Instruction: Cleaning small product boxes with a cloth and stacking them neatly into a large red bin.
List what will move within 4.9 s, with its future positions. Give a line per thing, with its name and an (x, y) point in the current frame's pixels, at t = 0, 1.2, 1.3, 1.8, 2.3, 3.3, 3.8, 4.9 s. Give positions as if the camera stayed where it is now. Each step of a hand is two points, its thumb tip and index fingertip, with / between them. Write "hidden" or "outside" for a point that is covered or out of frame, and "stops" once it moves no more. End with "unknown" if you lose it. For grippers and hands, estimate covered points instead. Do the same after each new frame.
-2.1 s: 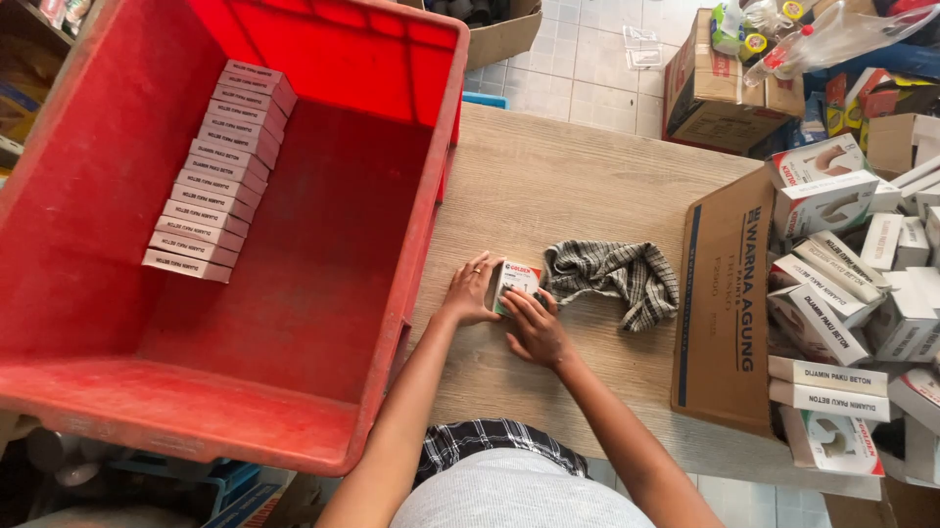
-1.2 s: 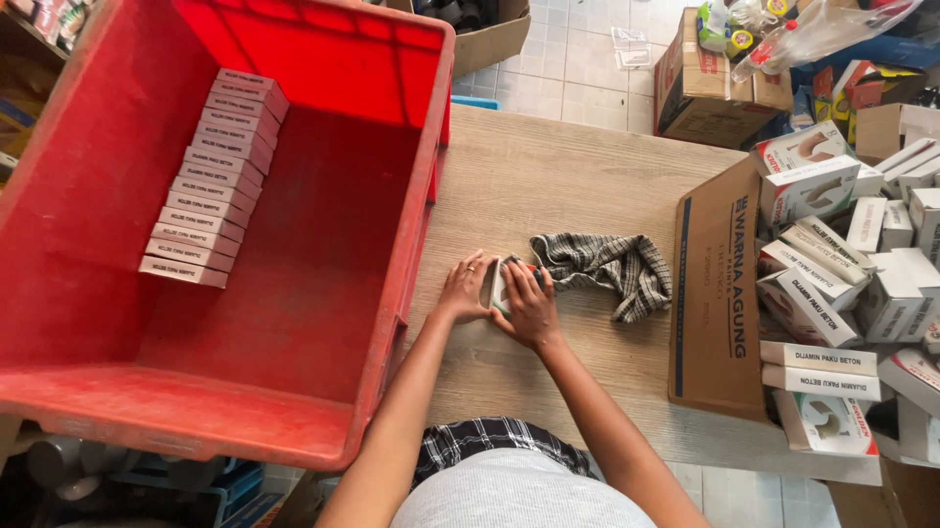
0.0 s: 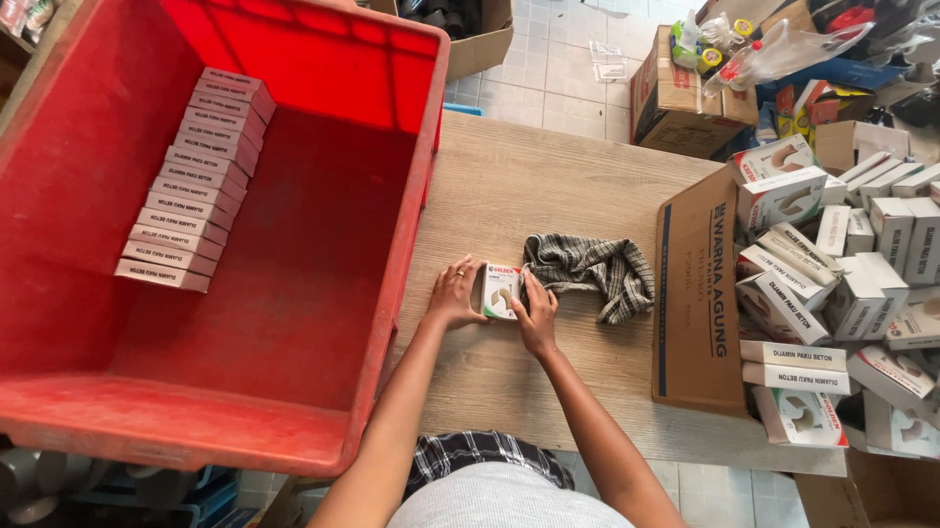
small white product box: (501, 292) (503, 289) (503, 290) (505, 289) (507, 290) (505, 291) (519, 308) (517, 304)
left hand: (485, 326)/(484, 261) (483, 324)/(484, 263) (485, 325)/(484, 263) (487, 325)/(484, 263) (487, 325)/(485, 264) (486, 324)/(487, 264) (506, 344)/(522, 287) (512, 340)/(512, 267)
right hand: (512, 297)/(524, 270) (480, 325)/(486, 289) (488, 338)/(487, 304) (487, 332)/(486, 297) (489, 321)/(488, 288) (489, 316)/(487, 289) (516, 336)/(509, 327) (525, 302)/(519, 285)

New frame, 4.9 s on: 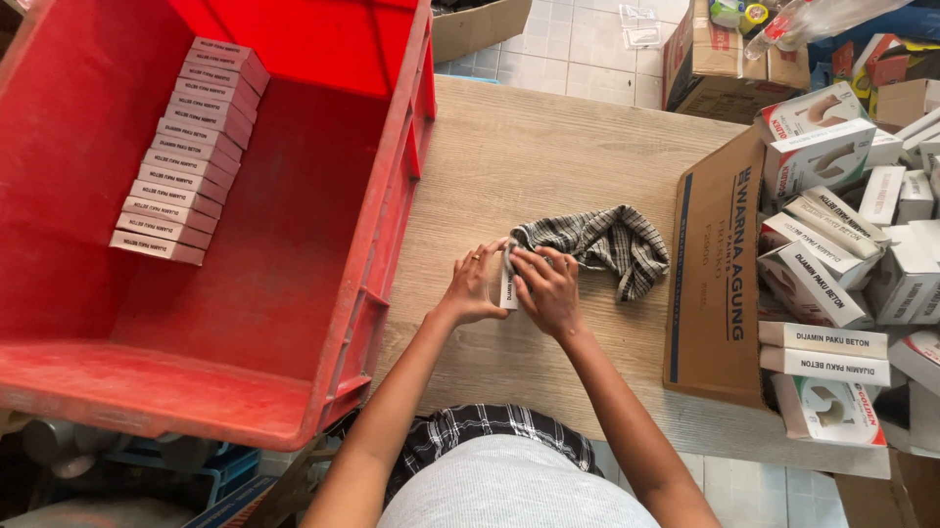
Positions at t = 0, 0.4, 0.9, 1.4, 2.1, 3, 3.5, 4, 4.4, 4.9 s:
small white product box: (508, 279) (507, 276) (511, 279) (511, 279) (512, 278) (508, 283) (512, 298) stops
left hand: (504, 318)/(505, 240) (507, 313)/(505, 236) (503, 315)/(510, 237) (503, 318)/(514, 244) (503, 317)/(513, 245) (509, 322)/(516, 253) (489, 329)/(497, 270) (494, 330)/(506, 264) (494, 336)/(498, 270) (485, 324)/(489, 263)
right hand: (516, 277)/(510, 259) (510, 283)/(509, 261) (511, 307)/(504, 289) (512, 302)/(504, 283) (517, 334)/(505, 308) (515, 292)/(513, 270) (521, 336)/(510, 325) (522, 318)/(510, 297) (509, 305)/(506, 283) (477, 327)/(490, 291)

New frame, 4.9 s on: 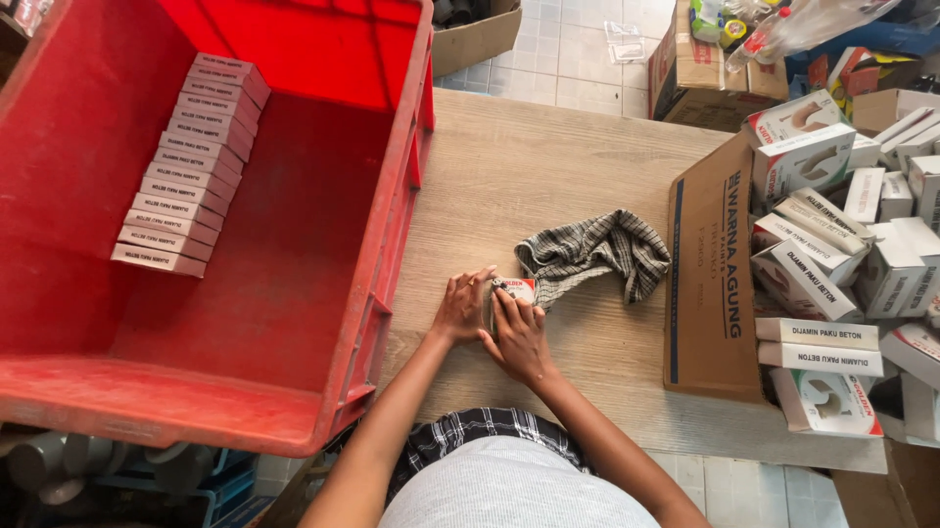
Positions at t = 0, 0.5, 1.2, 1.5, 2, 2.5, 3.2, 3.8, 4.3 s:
small white product box: (511, 304) (499, 290) (500, 291) (497, 290) (497, 290) (497, 290) (503, 292) (500, 293) (501, 306)
gray checkered cloth: (595, 252) (589, 243) (581, 242) (580, 240) (577, 244) (578, 247) (581, 255) (578, 253) (585, 269)
right hand: (481, 331)/(493, 296) (492, 307)/(504, 275) (484, 327)/(493, 287) (481, 336)/(487, 296) (488, 341)/(489, 306) (484, 338)/(494, 301) (492, 338)/(499, 304) (512, 338)/(500, 318) (537, 324)/(527, 317)

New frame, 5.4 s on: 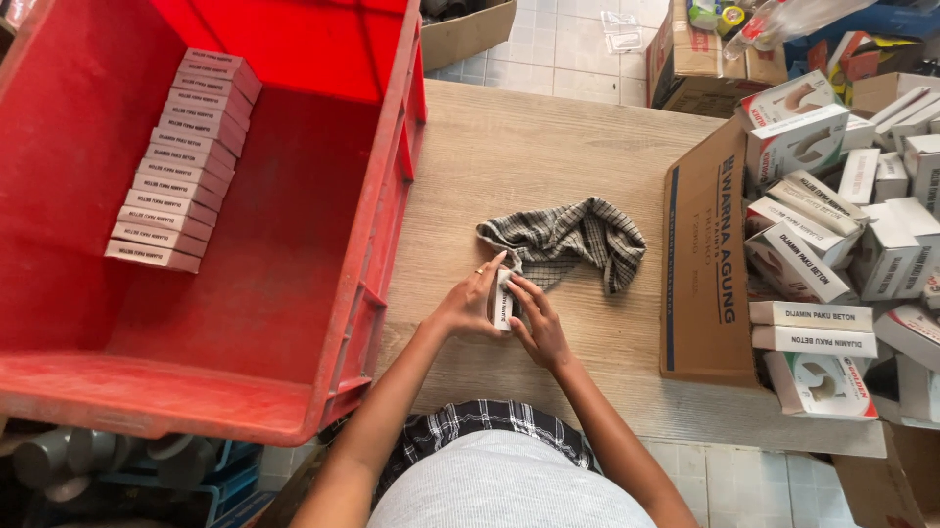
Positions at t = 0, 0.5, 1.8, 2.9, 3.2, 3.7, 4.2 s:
small white product box: (502, 299) (484, 270) (499, 271) (494, 270) (492, 272) (496, 280) (496, 288)
gray checkered cloth: (568, 241) (618, 354) hidden (539, 358) (571, 365) (534, 349) (543, 345)
left hand: (497, 339)/(504, 253) (498, 309)/(474, 228) (501, 307)/(502, 239) (497, 297)/(500, 242) (495, 306)/(498, 241) (507, 312)/(486, 233) (504, 327)/(508, 263)
right hand: (513, 315)/(507, 283) (680, 452)/(660, 453) unknown

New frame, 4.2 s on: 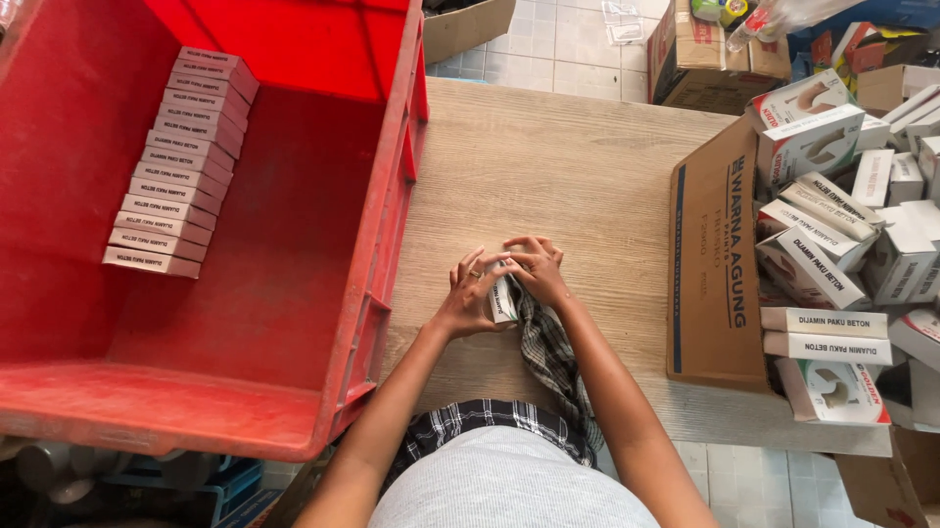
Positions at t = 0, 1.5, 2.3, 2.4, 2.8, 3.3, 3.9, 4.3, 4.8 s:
small white product box: (501, 293) (514, 267) (513, 255) (514, 238) (421, 189) (104, 236) (195, 282) (173, 287) (149, 281)
gray checkered cloth: (551, 352) (620, 325) (641, 319) stops
left hand: (510, 333)/(513, 268) (502, 290)/(488, 267) (494, 265)/(472, 242) (488, 261)/(468, 229) (316, 383)/(256, 223) outside/(25, 222) (139, 248)/(160, 254) (108, 260)/(124, 263) (94, 261)/(119, 274)
right hand: (504, 261)/(498, 260) (649, 217)/(653, 213) (538, 239)/(537, 228) (548, 235)/(543, 215) (484, 303)/(483, 192) (142, 260)/(142, 238) (182, 302)/(196, 302) (160, 319)/(169, 290) (186, 346)/(176, 314)

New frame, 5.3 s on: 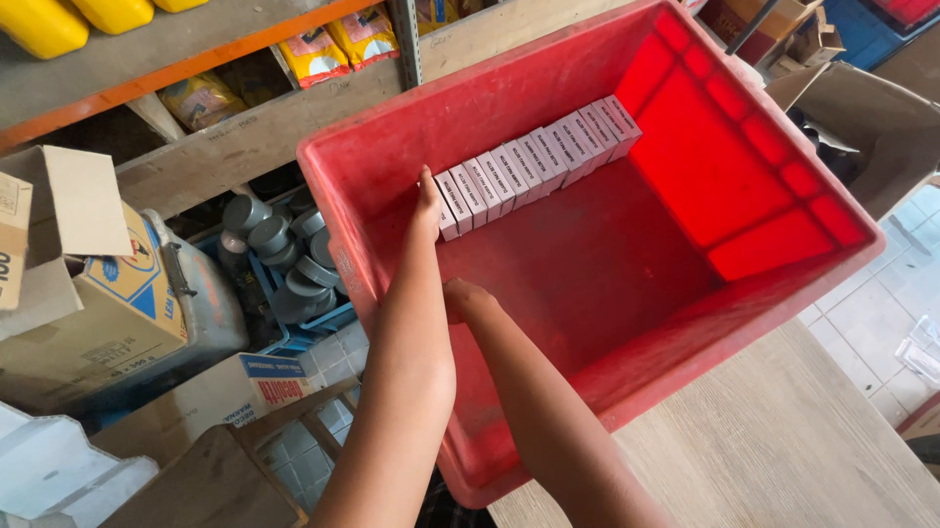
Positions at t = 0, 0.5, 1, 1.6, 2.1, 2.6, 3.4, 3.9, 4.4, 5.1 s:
left hand: (442, 166)/(431, 190) (438, 153)/(428, 185) (445, 165)/(431, 187) (422, 145)/(415, 177) (501, 209)/(484, 195) (592, 197)/(588, 182) outside outside outside outside
right hand: (451, 313)/(446, 311) (443, 311)/(442, 313) (439, 307)/(436, 304) (425, 301)/(432, 297) (437, 299)/(445, 298) outside outside outside outside outside

